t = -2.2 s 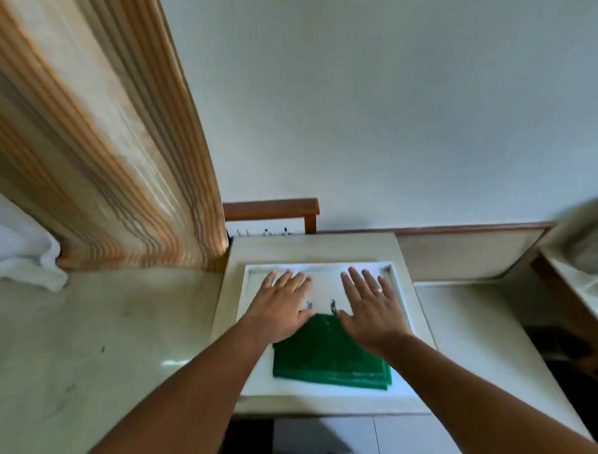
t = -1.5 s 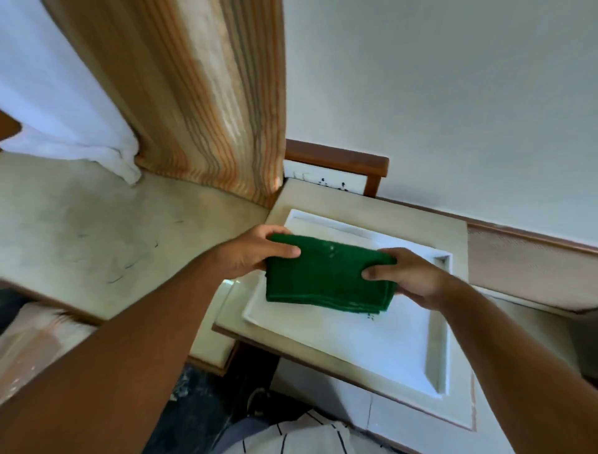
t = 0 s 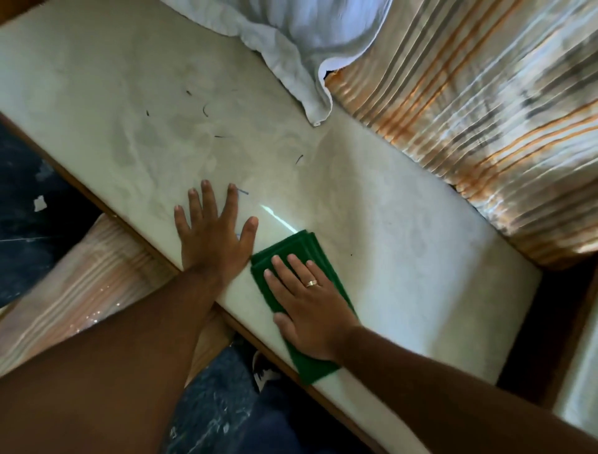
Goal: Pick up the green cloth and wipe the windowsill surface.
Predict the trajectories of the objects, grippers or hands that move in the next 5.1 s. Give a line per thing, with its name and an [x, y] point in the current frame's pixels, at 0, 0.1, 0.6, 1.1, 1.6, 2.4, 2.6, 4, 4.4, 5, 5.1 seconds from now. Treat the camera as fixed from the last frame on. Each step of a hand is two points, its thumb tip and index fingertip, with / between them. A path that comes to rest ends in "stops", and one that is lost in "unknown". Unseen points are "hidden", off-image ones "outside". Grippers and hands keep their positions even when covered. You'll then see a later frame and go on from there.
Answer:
folded green cloth: [304, 301] [342, 268] [309, 319] [367, 309] [304, 202] [281, 212] [259, 202] [208, 178] [181, 142] [169, 179] [176, 174]
left hand: [251, 220]/[228, 187] [251, 219]/[228, 187] [249, 218]/[228, 187] [250, 220]/[230, 190] [242, 214]/[222, 185] [145, 154]/[129, 129] [145, 155]/[129, 130] [119, 111]/[100, 93] [107, 104]/[100, 98] [93, 101]/[70, 77] [93, 100]/[70, 76]
right hand: [273, 317]/[265, 274] [323, 269]/[317, 232] [280, 335]/[260, 297] [342, 325]/[324, 288] [275, 199]/[274, 164] [264, 212]/[265, 175] [234, 199]/[242, 163] [180, 188]/[166, 156] [155, 138]/[145, 113] [136, 187]/[120, 155] [151, 184]/[133, 150]

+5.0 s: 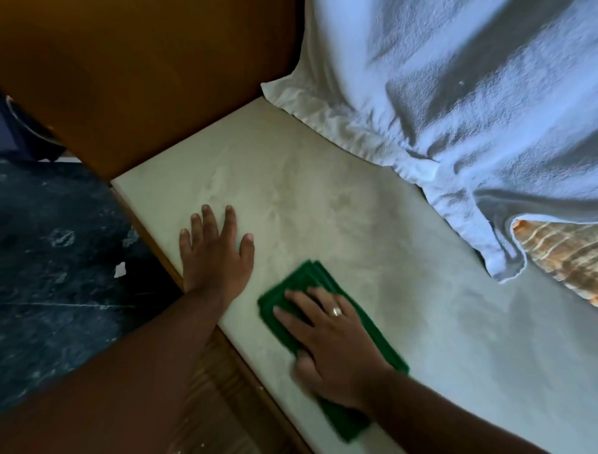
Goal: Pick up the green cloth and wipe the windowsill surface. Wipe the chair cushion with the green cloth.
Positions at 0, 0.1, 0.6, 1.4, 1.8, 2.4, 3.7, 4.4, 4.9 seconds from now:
folded green cloth: [333, 349] [341, 342] [379, 363] [559, 414] outside outside [155, 439] outside [178, 399]
left hand: [246, 235]/[225, 207] [246, 234]/[226, 206] [248, 235]/[226, 206] [273, 250]/[247, 213] [372, 339]/[363, 282] outside/[434, 440] [107, 436]/[94, 412] [109, 437]/[108, 402] [105, 435]/[103, 403]
right hand: [293, 357]/[274, 307] [310, 352]/[288, 301] [347, 377]/[323, 325] [518, 377]/[537, 339] outside/[554, 397] outside [170, 434]/[158, 402] outside [152, 397]/[147, 372]

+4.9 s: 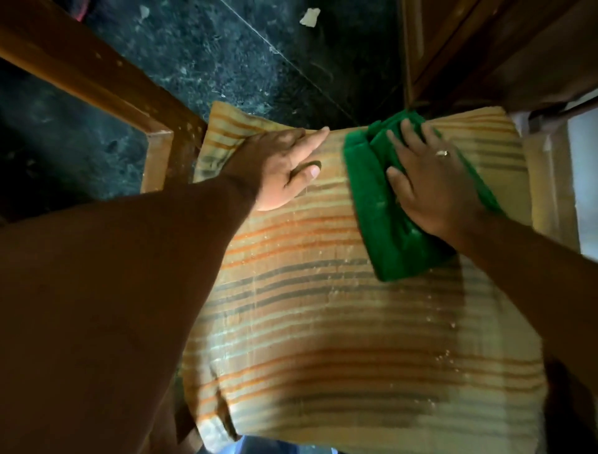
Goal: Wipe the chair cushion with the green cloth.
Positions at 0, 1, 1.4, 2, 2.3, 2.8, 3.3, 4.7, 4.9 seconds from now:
folded green cloth: [416, 198] [410, 172] [388, 245] [452, 296] [472, 272] [467, 296] [476, 306] [450, 186] [389, 260]
left hand: [316, 165]/[322, 126] [317, 167]/[323, 125] [375, 138]/[368, 121] [381, 135]/[370, 112] [381, 131]/[374, 110] [422, 179]/[435, 143] [423, 181]/[435, 142] [301, 158]/[303, 122] [301, 157]/[304, 120]
right hand: [391, 168]/[395, 132] [416, 224]/[423, 219] [345, 257]/[343, 207] [415, 308]/[400, 259] [430, 273]/[441, 222] [438, 291]/[438, 245] [461, 295]/[438, 255] [443, 172]/[440, 124] [368, 255]/[367, 206]

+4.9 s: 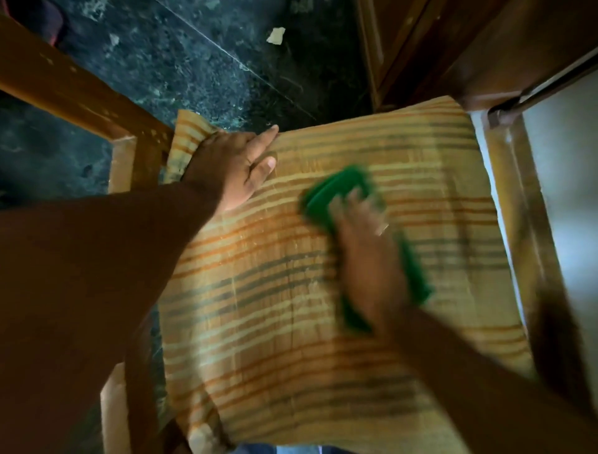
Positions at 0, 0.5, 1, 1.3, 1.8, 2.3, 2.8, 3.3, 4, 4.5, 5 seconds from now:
folded green cloth: [364, 248] [385, 216] [259, 308] [354, 209] [298, 247] [299, 263] [314, 345] [411, 206] [439, 183] [364, 278] [403, 288]
left hand: [271, 157]/[272, 123] [271, 155]/[272, 121] [273, 156]/[276, 122] [272, 156]/[273, 122] [226, 277]/[192, 244] [229, 281]/[196, 243] [227, 277]/[199, 242] [298, 194]/[293, 153] stops
right hand: [344, 247]/[338, 198] [370, 202]/[354, 164] [229, 320]/[210, 290] [341, 201]/[320, 162] [278, 250]/[251, 224] [286, 268]/[245, 262] [291, 361]/[265, 329] [397, 203]/[384, 155] [440, 182]/[429, 134] [346, 276]/[321, 246] [385, 290]/[363, 249]

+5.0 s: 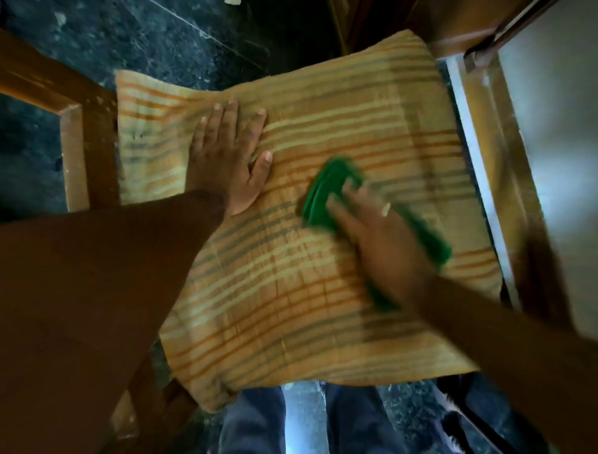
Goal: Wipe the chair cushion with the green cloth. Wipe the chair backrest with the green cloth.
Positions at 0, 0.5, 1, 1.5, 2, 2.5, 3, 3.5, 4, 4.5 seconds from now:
folded green cloth: [374, 232] [421, 120] [341, 309] [380, 264] [386, 287] hidden hidden hidden hidden hidden
left hand: [265, 153]/[256, 112] [266, 153]/[257, 111] [265, 154]/[257, 115] [271, 152]/[264, 121] [357, 275]/[357, 261] unknown
right hand: [358, 237]/[333, 200] [430, 113]/[403, 75] [336, 324]/[300, 306] [362, 284]/[327, 250] [405, 307]/[412, 286] unknown

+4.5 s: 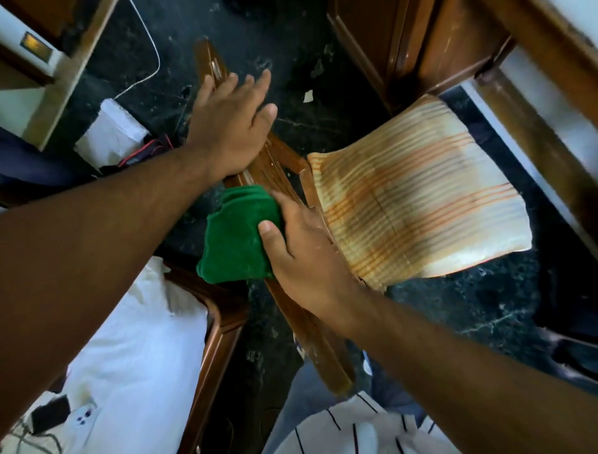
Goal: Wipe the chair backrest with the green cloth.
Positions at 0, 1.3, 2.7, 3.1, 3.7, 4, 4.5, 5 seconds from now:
folded green cloth: [245, 236] [275, 276] [194, 110] [230, 154] [220, 87] [225, 128] [223, 135] [232, 107]
left hand: [269, 104]/[262, 69] [226, 40]/[206, 13] [185, 15]/[210, 28] [224, 145]/[255, 133] [247, 91]/[249, 100] [247, 119]/[246, 136] [249, 166]/[246, 176] [263, 144]/[251, 138]
right hand: [257, 220]/[265, 194] [293, 285]/[312, 221] [187, 122]/[215, 71] [195, 176]/[288, 158] [190, 174]/[291, 171] [186, 176]/[292, 174] [180, 179]/[298, 165] [181, 174]/[302, 151]

